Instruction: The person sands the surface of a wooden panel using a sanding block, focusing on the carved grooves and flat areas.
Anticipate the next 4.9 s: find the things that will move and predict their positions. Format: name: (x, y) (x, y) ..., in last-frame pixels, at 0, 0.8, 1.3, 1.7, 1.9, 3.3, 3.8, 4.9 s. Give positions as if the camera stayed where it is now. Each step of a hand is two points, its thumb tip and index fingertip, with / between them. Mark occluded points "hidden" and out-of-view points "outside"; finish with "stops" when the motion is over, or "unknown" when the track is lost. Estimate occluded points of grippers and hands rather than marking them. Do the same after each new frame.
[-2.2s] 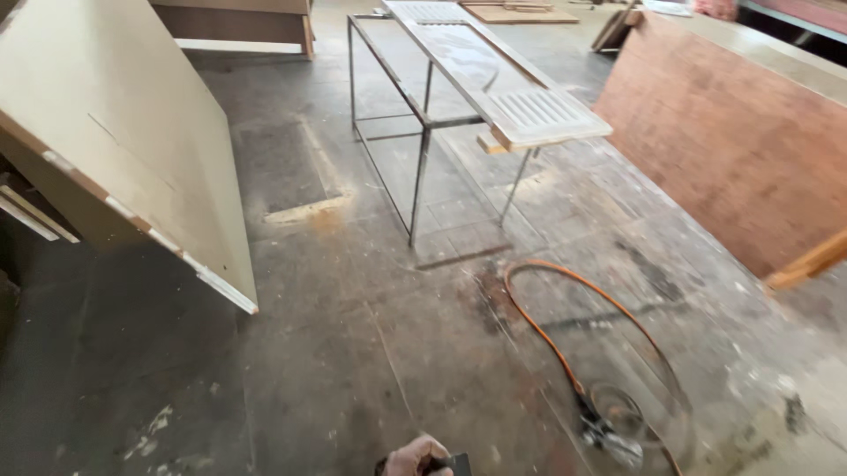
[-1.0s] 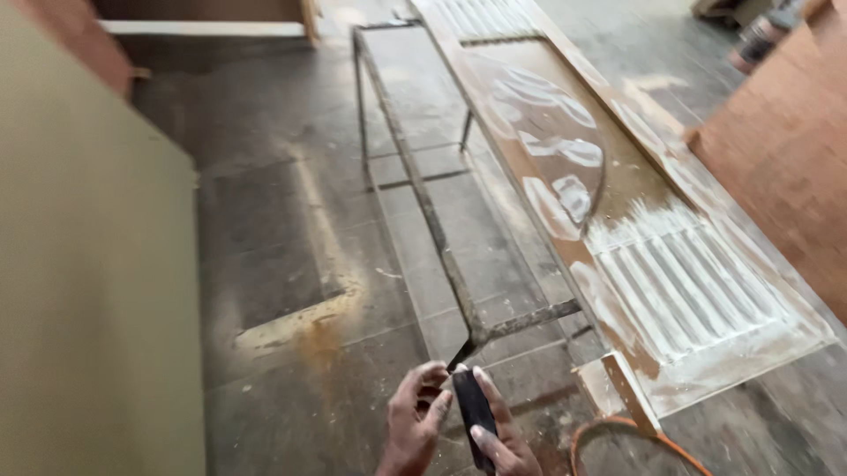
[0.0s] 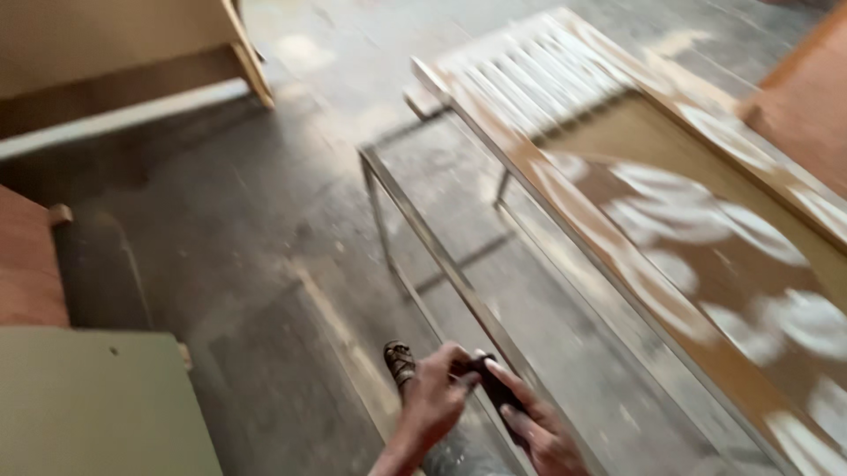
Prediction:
black sanding block: (498, 389) (393, 150) (393, 79) (482, 61) (492, 80) (505, 107) (517, 93) (513, 87)
left hand: (476, 374)/(468, 363) (367, 112)/(376, 102) (383, 60)/(419, 51) (457, 72)/(490, 65) (463, 81)/(497, 87) (487, 104)/(508, 111) (497, 97)/(528, 98) (502, 78)/(517, 86)
right hand: (504, 411)/(490, 367) (395, 161)/(390, 148) (389, 100)/(387, 96) (510, 124)/(518, 134) (503, 153)/(510, 163) (514, 189)/(509, 198) (522, 183)/(514, 195) (528, 190)/(511, 200)

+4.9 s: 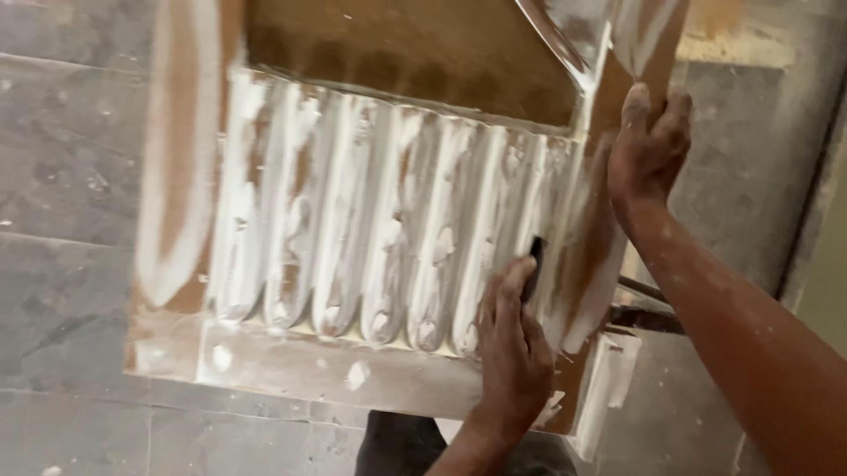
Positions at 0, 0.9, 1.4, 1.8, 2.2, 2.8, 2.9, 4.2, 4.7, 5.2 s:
black sanding block: (531, 268) (577, 189) (580, 165) (564, 252) (549, 271) (546, 294) (548, 302) (572, 221) (565, 258) (562, 256)
left hand: (521, 307)/(529, 260) (511, 324)/(499, 307) (481, 369)/(457, 357) (494, 377)/(474, 365) (489, 383)/(471, 374) (471, 404)/(443, 403) (471, 406)/(444, 403) (487, 390)/(461, 383) (488, 390)/(464, 381) (490, 372)/(477, 361)
right hand: (641, 84)/(644, 107) (586, 167)/(572, 175) (592, 173)/(575, 183) (576, 263)/(558, 263) (564, 306)/(550, 303) (550, 325)/(547, 324) (546, 329)/(538, 338) (567, 252)/(564, 247) (554, 279)/(570, 276) (553, 273)/(573, 275)

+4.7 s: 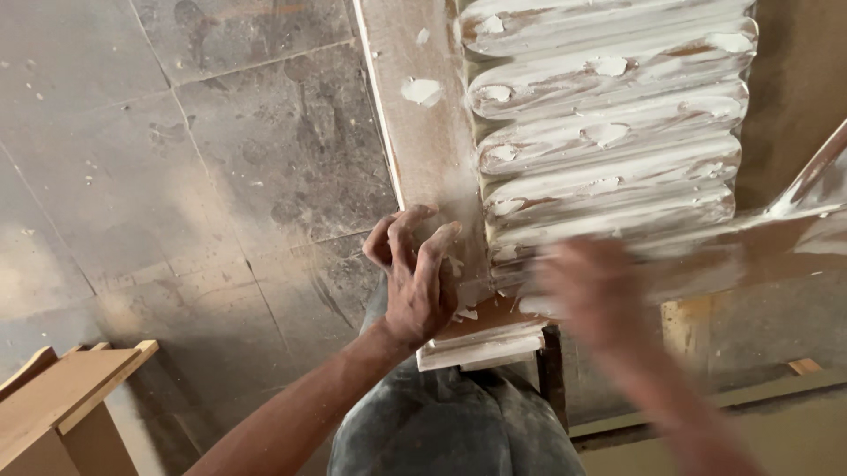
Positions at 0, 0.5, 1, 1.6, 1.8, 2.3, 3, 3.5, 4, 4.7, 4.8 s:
black sanding block: (576, 271) (582, 268) (611, 258) (530, 277) (639, 273) (568, 293) (561, 257) (573, 259) (565, 258) (735, 218) (723, 220)
left hand: (440, 256)/(454, 226) (452, 251)/(467, 232) (456, 259)/(469, 231) (460, 269)/(479, 230) (475, 279)/(504, 235) (656, 171)/(685, 161) (661, 157)/(692, 152) (655, 149)/(685, 153) (656, 157)/(688, 156) (656, 162)/(688, 158) (664, 160)/(693, 158)
right hand: (549, 271)/(556, 283) (558, 267)/(566, 285) (575, 268)/(579, 260) (530, 294)/(529, 280) (633, 271)/(636, 248) (543, 295)/(617, 292) (578, 254)/(617, 245) (574, 243)/(614, 232) (554, 252)/(607, 242) (677, 207)/(749, 208) (663, 208)/(733, 209)

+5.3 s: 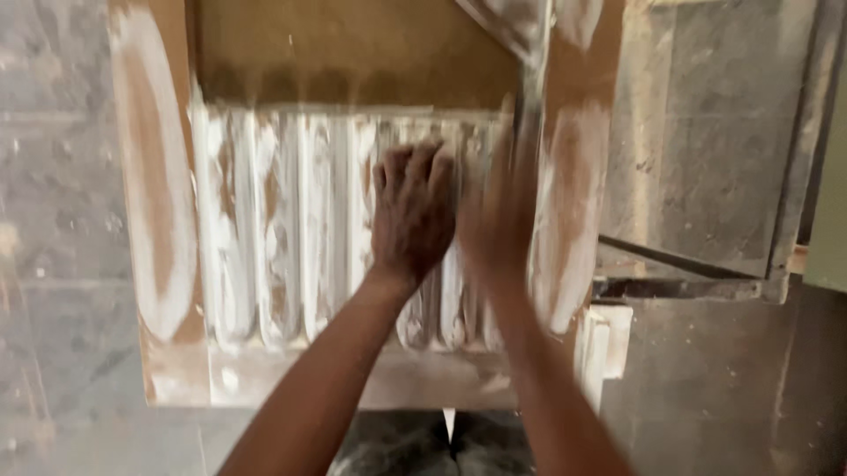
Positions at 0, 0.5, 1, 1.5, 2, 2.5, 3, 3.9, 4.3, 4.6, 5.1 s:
black sanding block: (527, 119) (511, 100) (497, 247) (506, 284) (498, 278) (500, 224) (488, 287) (493, 162) (497, 274) (498, 61) (507, 64)
left hand: (441, 184)/(449, 154) (437, 183)/(445, 149) (466, 271)/(511, 268) (486, 354)/(510, 362) (479, 335)/(513, 342) (482, 280)/(510, 293) (476, 355)/(506, 347) (490, 217)/(500, 222) (468, 331)/(491, 331) (485, 156)/(512, 161) (491, 164)/(522, 158)
right hand: (497, 158)/(508, 103) (504, 177)/(513, 122) (548, 305)/(580, 282) (586, 321)/(611, 301) (578, 320)/(609, 298) (575, 324)/(604, 299) (572, 324)/(599, 298) (575, 325)/(597, 300) stops

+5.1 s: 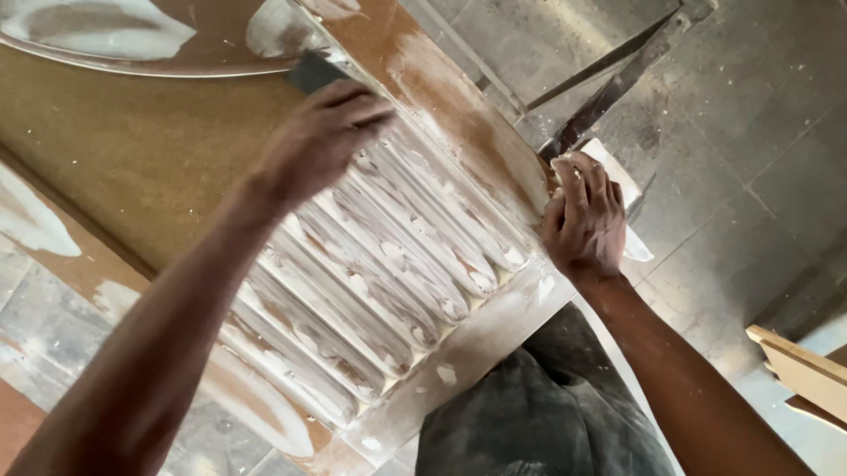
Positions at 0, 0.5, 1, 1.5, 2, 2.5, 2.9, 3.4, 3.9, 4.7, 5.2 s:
black sanding block: (326, 82) (276, 77) (418, 199) (455, 206) (455, 202) (445, 198) (347, 128) (350, 122) (379, 144) (414, 179) (407, 165)
left hand: (387, 155)/(406, 125) (354, 130)/(364, 113) (425, 200)/(413, 182) (486, 223)/(443, 188) (470, 191)/(430, 164) (484, 187)/(426, 171) (418, 137)/(362, 132) (409, 133)/(365, 117) (436, 125)/(375, 113) (450, 143)/(392, 138) (441, 138)/(389, 121)
right hand: (563, 196)/(558, 164) (563, 195)/(559, 163) (524, 187)/(508, 158) (394, 75)/(362, 50) (387, 79)/(366, 57) (383, 80)/(366, 62) (372, 76)/(360, 62) (377, 83)/(371, 66) (385, 55)/(375, 32) (396, 43)/(386, 15) (412, 37)/(403, 14)

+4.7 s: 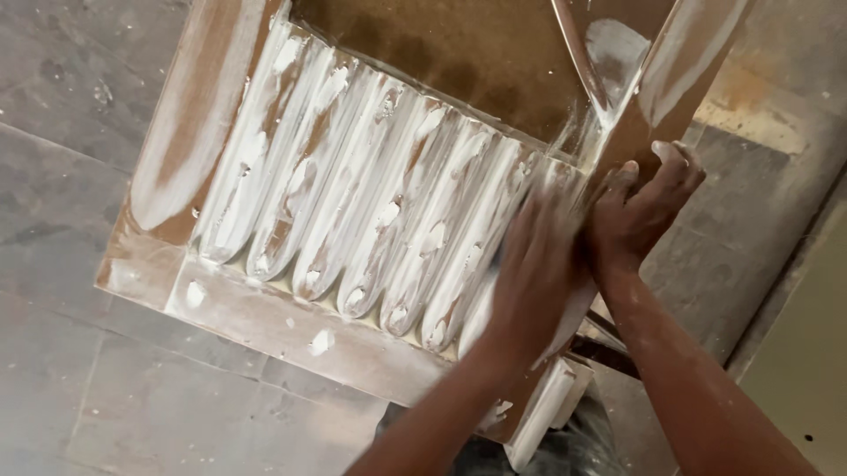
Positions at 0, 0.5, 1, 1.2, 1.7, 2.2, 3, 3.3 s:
black sanding block: (523, 231) (528, 217) (547, 188) (508, 271) (551, 219) (533, 245) (524, 257) (511, 302)
left hand: (569, 254)/(565, 200) (565, 242)/(573, 189) (581, 209)/(590, 155) (540, 303)/(562, 247) (565, 296)/(564, 239) (535, 276)/(537, 225) (397, 309)/(418, 276) (402, 308)/(425, 278)
right hand: (633, 168)/(655, 151) (637, 179)/(657, 165) (638, 177)/(655, 161) (643, 179)/(661, 157) (643, 186)/(660, 159) (551, 240)/(532, 214) (529, 347)/(491, 300) (518, 338)/(481, 335)

